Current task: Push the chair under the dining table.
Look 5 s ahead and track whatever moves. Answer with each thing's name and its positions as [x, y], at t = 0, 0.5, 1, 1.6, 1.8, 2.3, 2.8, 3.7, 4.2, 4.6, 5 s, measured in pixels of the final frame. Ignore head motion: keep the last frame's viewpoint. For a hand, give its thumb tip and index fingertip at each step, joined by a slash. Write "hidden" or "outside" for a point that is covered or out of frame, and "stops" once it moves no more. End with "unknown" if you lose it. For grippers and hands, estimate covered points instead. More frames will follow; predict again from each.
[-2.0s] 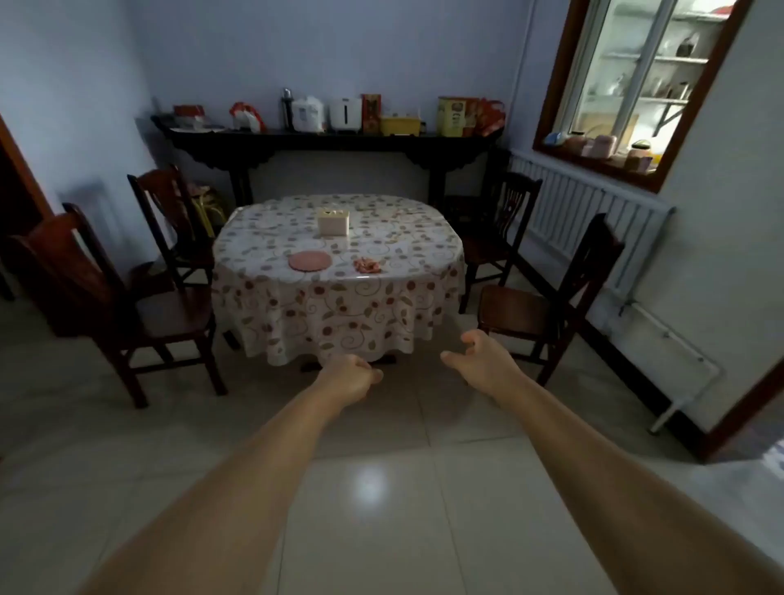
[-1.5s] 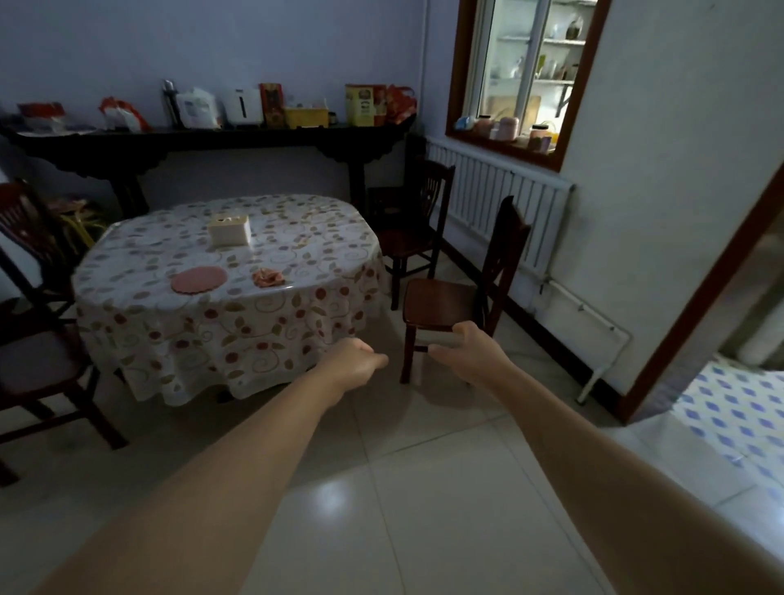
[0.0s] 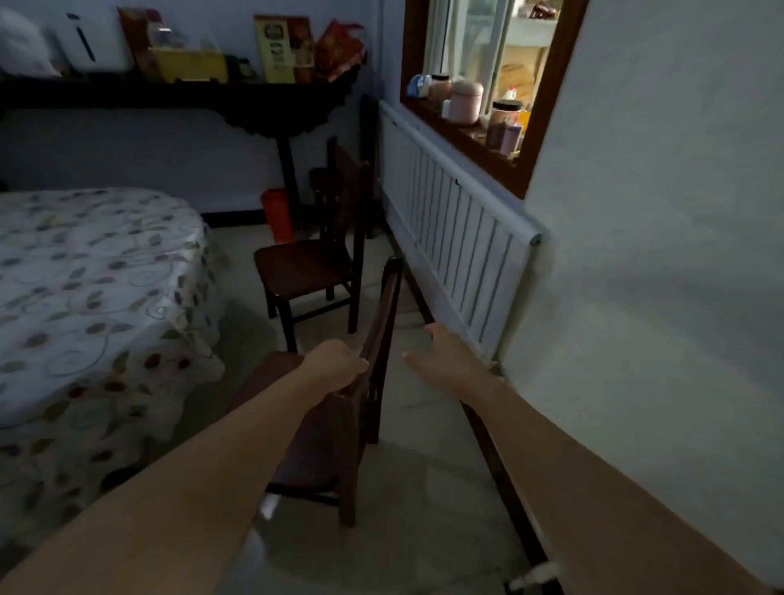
dark wooden dining chair: [336, 423] [340, 410] [342, 406] [298, 383] [273, 371] [229, 356] [193, 331] [210, 324] [209, 324] [204, 323] [198, 315]
left hand: [365, 363]/[354, 378] [383, 341]/[374, 341] [374, 349]/[362, 344] [284, 316]/[268, 311] [238, 296]/[215, 290] [170, 272]/[140, 266] [132, 257]/[105, 249] [180, 272]/[155, 267] [181, 281]/[160, 274] [173, 282]/[152, 277] [171, 277]/[148, 272]
right hand: [404, 348]/[428, 328] [388, 326]/[382, 292] [381, 315]/[370, 309] [297, 287]/[286, 275] [256, 261]/[239, 254] [200, 251]/[178, 232] [157, 238]/[131, 224] [188, 250]/[172, 241] [202, 256]/[193, 250] [204, 258]/[189, 251] [197, 259]/[174, 252]

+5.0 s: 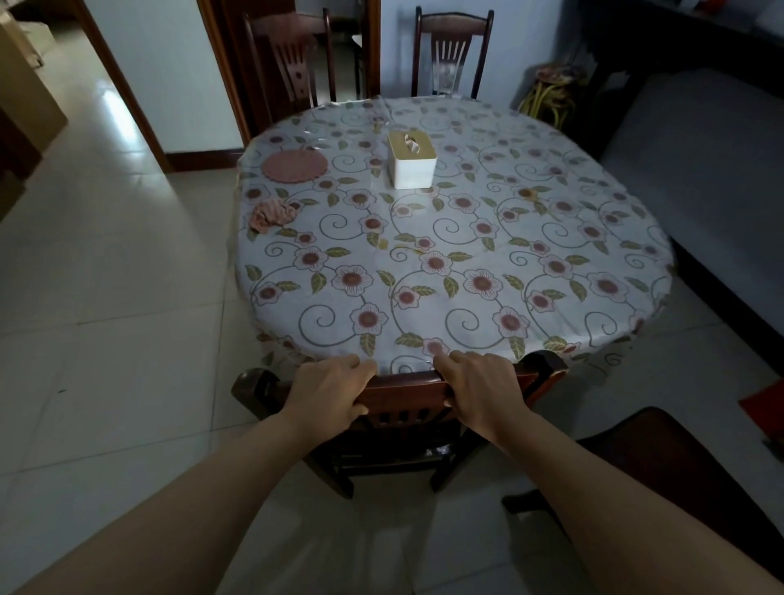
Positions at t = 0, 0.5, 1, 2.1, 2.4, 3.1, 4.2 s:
dark wooden dining chair: [399, 423] [395, 393] [392, 413] [403, 391] [400, 382] [389, 369] [389, 369]
left hand: [373, 399]/[373, 363] [364, 350]/[366, 316] [348, 409]/[353, 373] [375, 354]/[375, 318] [378, 368]/[373, 309] [553, 451]/[544, 364] outside
right hand: [449, 409]/[442, 372] [428, 342]/[429, 323] [437, 391]/[430, 365] [444, 375]/[442, 330] [437, 363]/[437, 308] [626, 488]/[645, 401] outside

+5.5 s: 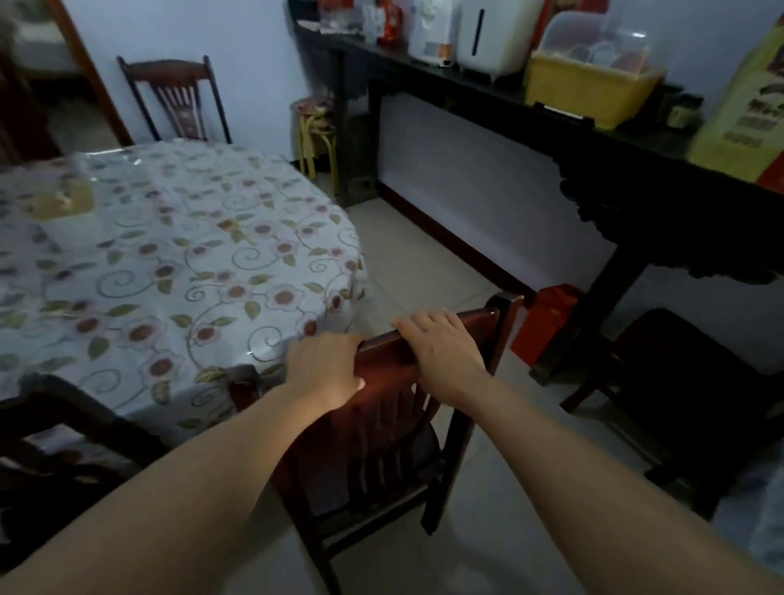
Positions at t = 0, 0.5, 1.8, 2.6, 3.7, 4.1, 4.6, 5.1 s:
dark wooden dining chair: [386, 429] [340, 396] [309, 398] [300, 381] [302, 374] stops
left hand: [365, 370]/[364, 340] [295, 323]/[278, 302] [266, 380]/[265, 349] [251, 332]/[248, 318] [256, 330]/[242, 290] [266, 308]/[233, 260] [323, 257]/[298, 219] [404, 178]/[380, 150]
right hand: [411, 358]/[394, 321] [340, 315]/[339, 285] [341, 353]/[327, 322] [320, 316]/[308, 298] [303, 313]/[287, 265] [308, 307]/[293, 250] [362, 259]/[355, 206] [436, 181]/[428, 143]

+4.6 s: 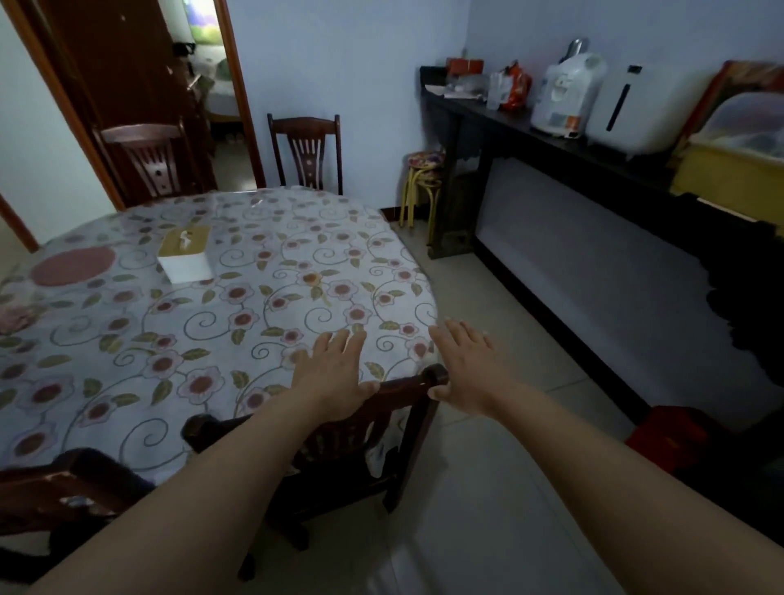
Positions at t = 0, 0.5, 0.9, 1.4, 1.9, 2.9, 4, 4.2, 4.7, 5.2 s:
dark wooden chair with a white label: [306, 153] [306, 153] [306, 153] [306, 153] [306, 153] [306, 153] [306, 153] [315, 159] [316, 163] [307, 174]
left hand: [379, 375]/[362, 322] [498, 279]/[476, 243] [491, 220]/[470, 194] [469, 157]/[449, 140] [438, 129]/[421, 116] [359, 103]/[343, 95] [312, 117]/[296, 120] [320, 122]/[308, 128] [319, 124]/[313, 127] [312, 128]/[309, 129]
right hand: [425, 386]/[430, 318] [538, 287]/[535, 241] [525, 225]/[521, 189] [493, 165]/[490, 135] [454, 135]/[446, 113] [369, 106]/[359, 92] [306, 119]/[292, 113] [307, 122]/[296, 116] [301, 124]/[295, 121] [292, 121]/[291, 120]

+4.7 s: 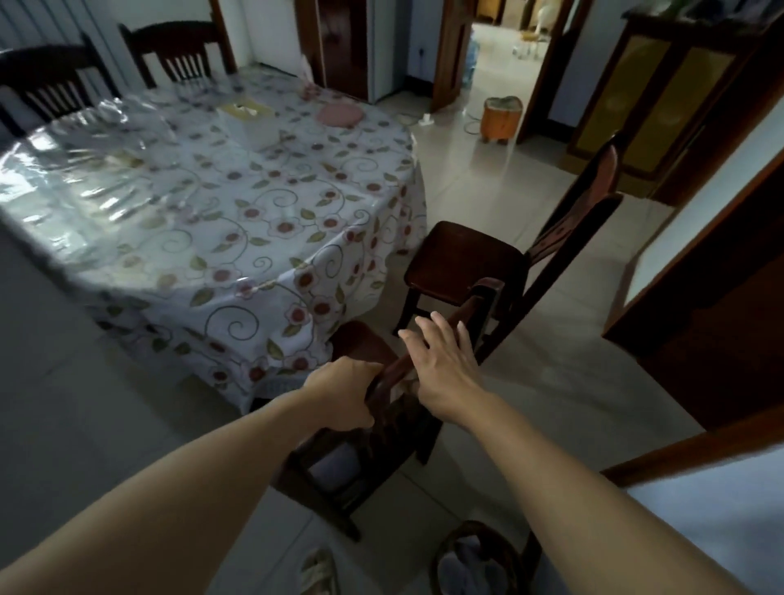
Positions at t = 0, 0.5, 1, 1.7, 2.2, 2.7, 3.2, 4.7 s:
dark wooden chair with a white label: [374, 423] [337, 353] [305, 328] [290, 312] [306, 315] [308, 320] [318, 329] [299, 343]
left hand: [373, 419]/[378, 388] [284, 286]/[280, 269] [233, 242]/[219, 222] [228, 221]/[212, 205] [257, 243]/[246, 227] [258, 254]/[251, 238] [270, 253]/[268, 239] [245, 291]/[239, 254]
right hand: [422, 369]/[404, 319] [329, 243]/[310, 224] [284, 222]/[277, 191] [271, 207]/[262, 186] [305, 214]/[291, 203] [321, 218]/[309, 210] [335, 231]/[320, 220] [307, 233]/[294, 226]

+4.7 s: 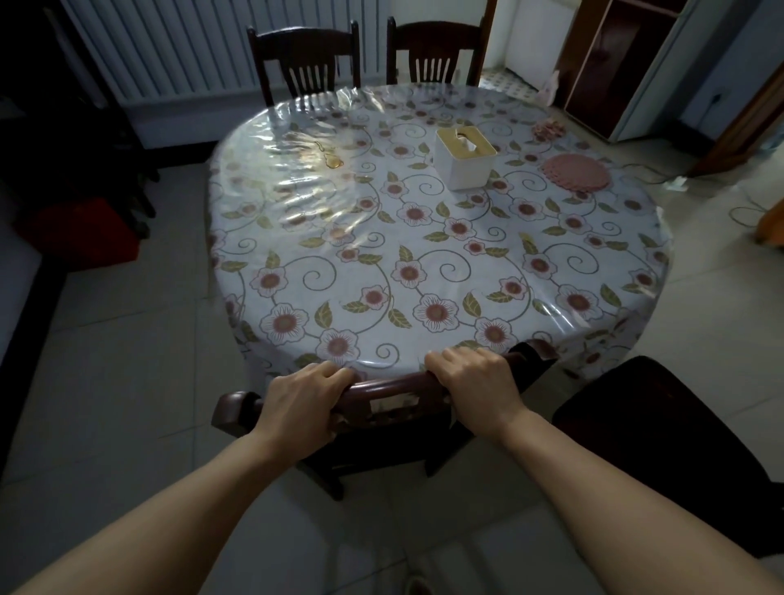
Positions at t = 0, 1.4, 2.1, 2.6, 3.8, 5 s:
dark wooden chair with a white label: [390, 423] [400, 393] [370, 355] stops
dark wooden chair with stickers: [674, 448] [674, 448] [674, 448] [674, 448] outside [724, 328]
left hand: [332, 439]/[348, 392] [401, 374]/[386, 309] [639, 425]/[646, 337] outside outside outside
right hand: [454, 384]/[441, 373] [460, 366]/[446, 296] [689, 455]/[725, 360] outside outside outside

